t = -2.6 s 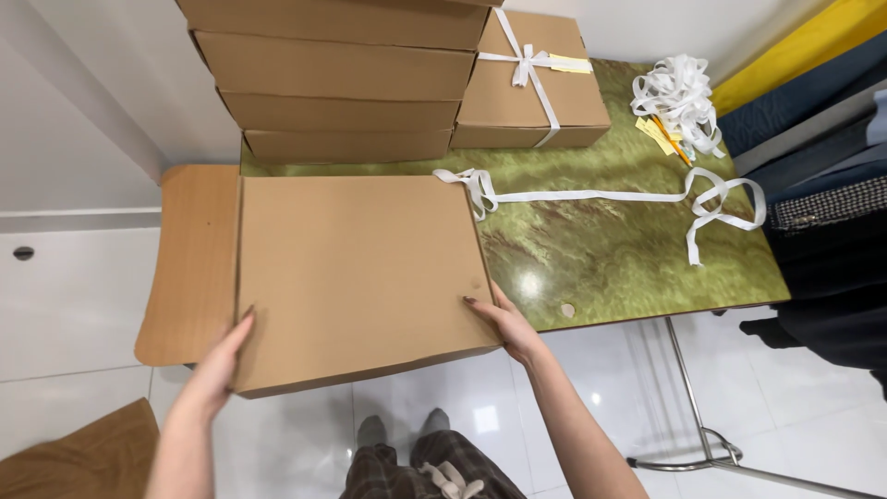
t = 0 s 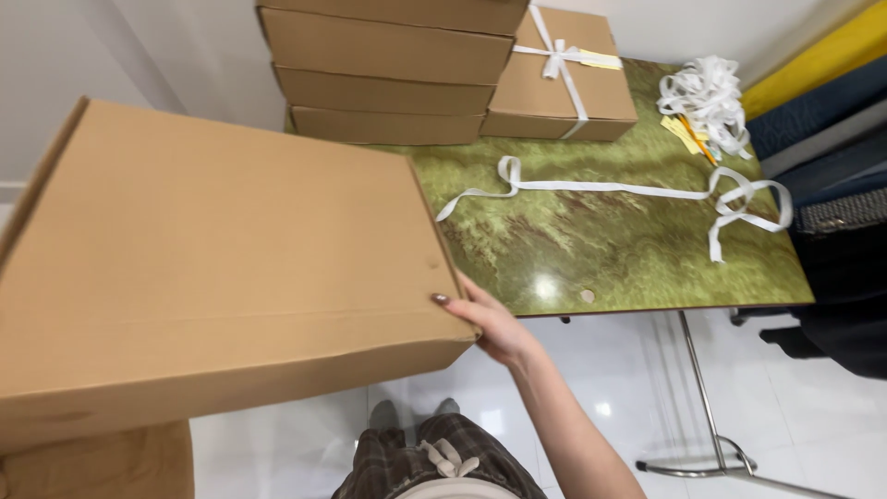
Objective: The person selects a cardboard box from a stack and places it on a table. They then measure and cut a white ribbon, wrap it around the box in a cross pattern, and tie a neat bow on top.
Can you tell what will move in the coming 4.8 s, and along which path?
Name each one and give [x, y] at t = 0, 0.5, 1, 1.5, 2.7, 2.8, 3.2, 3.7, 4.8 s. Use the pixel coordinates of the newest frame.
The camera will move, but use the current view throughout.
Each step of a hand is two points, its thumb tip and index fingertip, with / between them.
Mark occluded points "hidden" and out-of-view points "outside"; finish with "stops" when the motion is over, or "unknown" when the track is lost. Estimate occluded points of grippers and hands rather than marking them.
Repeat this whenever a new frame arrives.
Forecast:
flat brown cardboard box: [229, 263] [510, 225] [653, 196] [661, 185] [648, 185] stops
long white ribbon: [624, 189] [624, 189] [624, 189] [624, 189] [591, 135] [608, 153] [663, 141] [697, 148] [655, 149]
right hand: [444, 299]/[447, 266] [637, 295]/[628, 265] [743, 246]/[737, 227] [732, 206]/[730, 185] [597, 183]/[592, 134] [589, 180]/[583, 137] [668, 128]/[663, 148] [796, 114]/[776, 138] [727, 115]/[726, 84]

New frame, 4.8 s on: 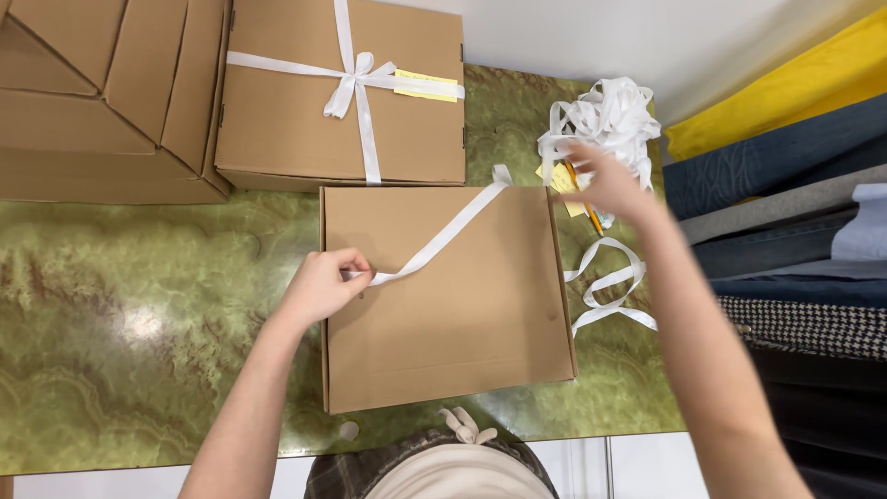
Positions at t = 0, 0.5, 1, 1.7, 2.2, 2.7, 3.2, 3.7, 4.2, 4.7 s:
long white ribbon: [423, 256] [421, 270] [485, 253] [499, 257] [488, 262] [496, 254] [526, 251] [500, 196] [373, 281] [397, 284]
left hand: [368, 282]/[367, 279] [396, 278]/[407, 270] [452, 269]/[452, 273] [480, 264]/[478, 270] [483, 268]/[482, 276] [484, 263]/[487, 267] [555, 278]/[550, 238] [518, 238]/[529, 257] [137, 242]/[142, 254] [126, 293]/[107, 303]
right hand: [552, 204]/[563, 153] [436, 280]/[439, 279] [575, 234]/[578, 236] [623, 246]/[628, 249] [570, 273]/[571, 272] [651, 293]/[648, 290] [725, 234]/[706, 230] [540, 181]/[531, 134] [496, 230]/[491, 221] [512, 263]/[509, 249]

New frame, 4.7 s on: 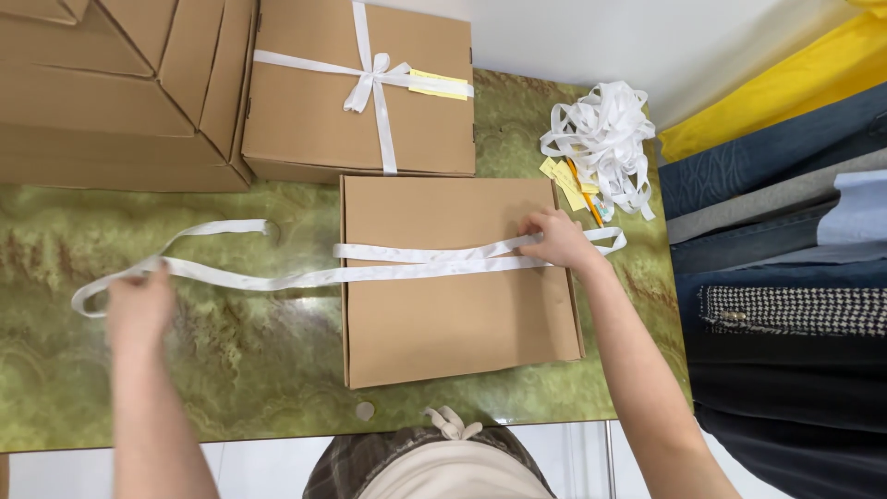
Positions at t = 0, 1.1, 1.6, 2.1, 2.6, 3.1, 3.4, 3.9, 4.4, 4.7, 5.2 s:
long white ribbon: [416, 266] [420, 262] [411, 274] [418, 275] [441, 272] [460, 270] [469, 271] [487, 259] [451, 248] [455, 252] [449, 262]
left hand: [162, 268]/[141, 278] [334, 280]/[330, 285] [351, 264]/[336, 284] [350, 258]/[341, 283] [362, 252]/[357, 277] [363, 251]/[359, 276] [368, 251]/[361, 277] [364, 254]/[354, 266] [477, 171]/[471, 173] [505, 183]/[491, 189] [483, 195]/[472, 202]
right hand: [523, 248]/[520, 235] [481, 254]/[485, 261] [430, 263]/[440, 267] [439, 239]/[451, 255] [480, 209]/[496, 228] [570, 198]/[578, 219] [588, 215]/[594, 235] [637, 302]/[634, 310] [577, 401]/[571, 412] [548, 403]/[536, 404] [571, 377]/[565, 377]

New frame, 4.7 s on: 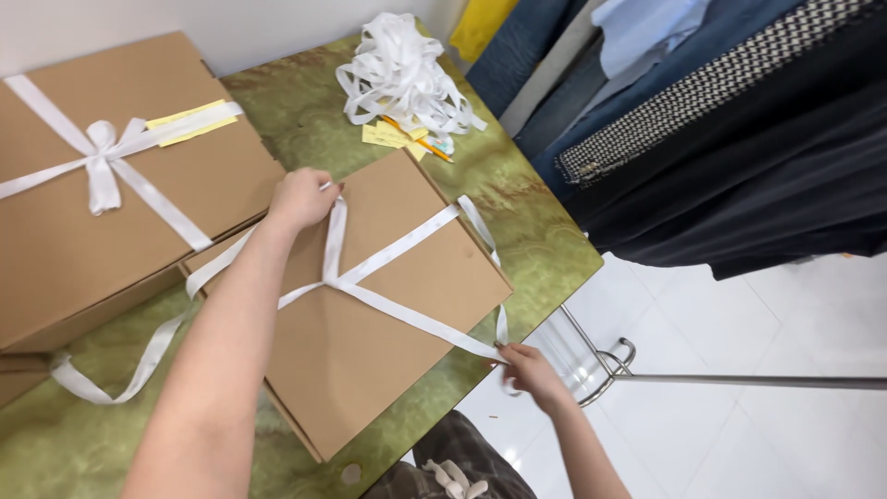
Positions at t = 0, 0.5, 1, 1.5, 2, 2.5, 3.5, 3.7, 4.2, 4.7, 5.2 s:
flat brown cardboard box: [353, 298] [364, 313] [421, 332] stops
long white ribbon: [334, 281] [335, 295] [398, 356] [406, 321] [435, 315] [432, 328] [439, 332] [436, 330] [424, 331] [410, 331] [405, 329]
left hand: [336, 186]/[327, 200] [322, 212]/[317, 224] [302, 348]/[308, 362] [245, 384]/[251, 405] [111, 394]/[122, 405] [335, 365]/[317, 341] [387, 377]/[367, 358] [376, 373]/[351, 369] [334, 386]/[331, 409] [303, 378]/[305, 403] [299, 362]/[304, 379]
right hand: [499, 349]/[491, 355] [503, 313]/[499, 316] [479, 226]/[481, 230] [488, 204]/[498, 215] [493, 189]/[514, 199] [470, 232]/[464, 211] [454, 296]/[452, 290] [458, 291]/[453, 286] [480, 274]/[485, 278] [474, 251]/[484, 256] [473, 224]/[475, 237]

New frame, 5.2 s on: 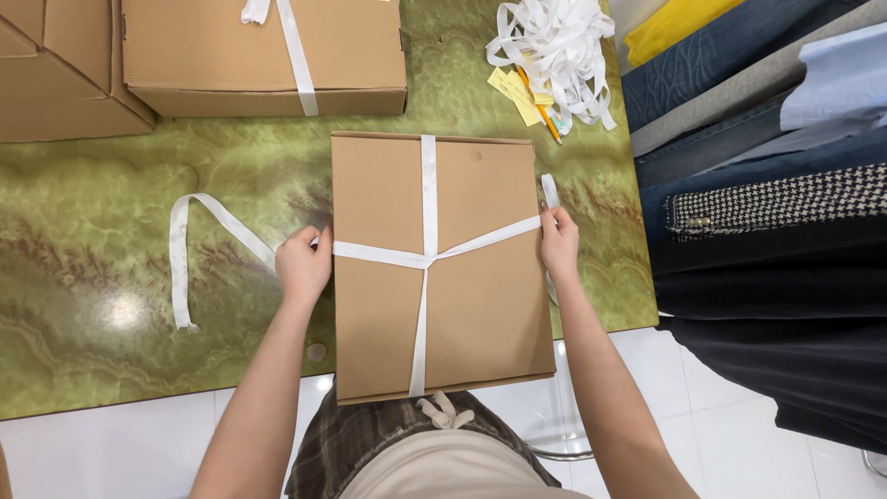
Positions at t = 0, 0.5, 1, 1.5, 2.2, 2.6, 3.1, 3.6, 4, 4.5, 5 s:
flat brown cardboard box: [439, 262] [439, 262] [439, 262] [440, 262] [459, 238] [503, 169] [447, 228] stops
long white ribbon: [428, 261] [428, 260] [428, 259] [429, 258] [449, 247] [500, 165] [428, 228] [428, 230] [423, 232] [417, 232] [403, 181]
left hand: [326, 231]/[323, 247] [324, 233]/[305, 236] [325, 236]/[324, 239] [340, 213]/[330, 227] [351, 168]/[350, 196] [280, 183]/[332, 159] [337, 251]/[333, 220] [328, 221]/[336, 202] [343, 211]/[352, 199] [337, 178]/[353, 177] [365, 123]/[390, 126]
right hand: [545, 206]/[540, 220] [537, 215]/[548, 219] [539, 218]/[542, 216] [536, 200]/[535, 216] [584, 162]/[575, 178] [666, 160]/[638, 127] [567, 249]/[575, 221] [584, 206]/[573, 187] [560, 66]/[544, 54] [419, 99]/[420, 71] [348, 214]/[349, 201]

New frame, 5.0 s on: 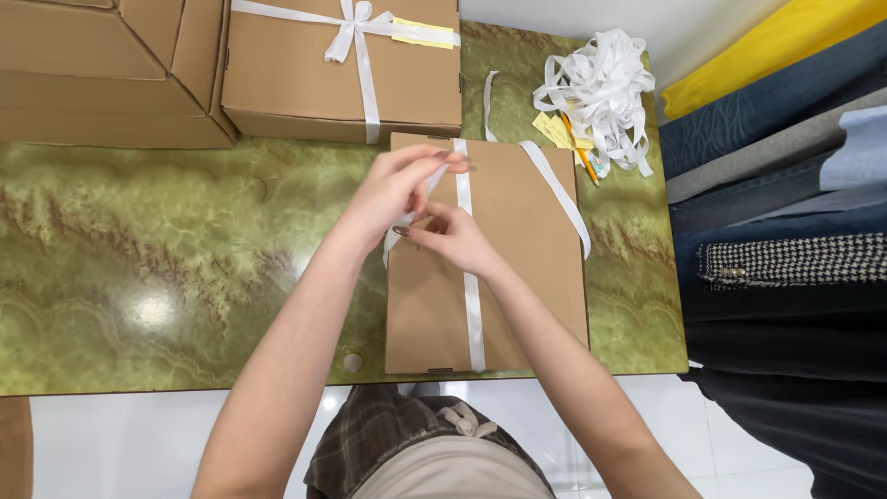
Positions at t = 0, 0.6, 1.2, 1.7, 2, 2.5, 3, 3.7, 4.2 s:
long white ribbon: [464, 208] [474, 234] [474, 234] [484, 248] [473, 249] [458, 267] [456, 270] [468, 257] [465, 257]
left hand: [447, 156]/[464, 159] [484, 203]/[490, 188] [408, 249]/[411, 259] [482, 268]/[480, 251] [435, 269]/[431, 282] [373, 270]/[372, 251] [437, 283]/[435, 293] [425, 270]/[424, 281] [423, 267]/[424, 278]
right hand: [407, 234]/[407, 222] [533, 194]/[509, 210] [631, 205]/[603, 213] [507, 215]/[485, 234] [521, 226]/[504, 245] [461, 248]/[461, 276] [467, 259]/[472, 279] [468, 279]/[484, 273] [464, 281]/[470, 282]

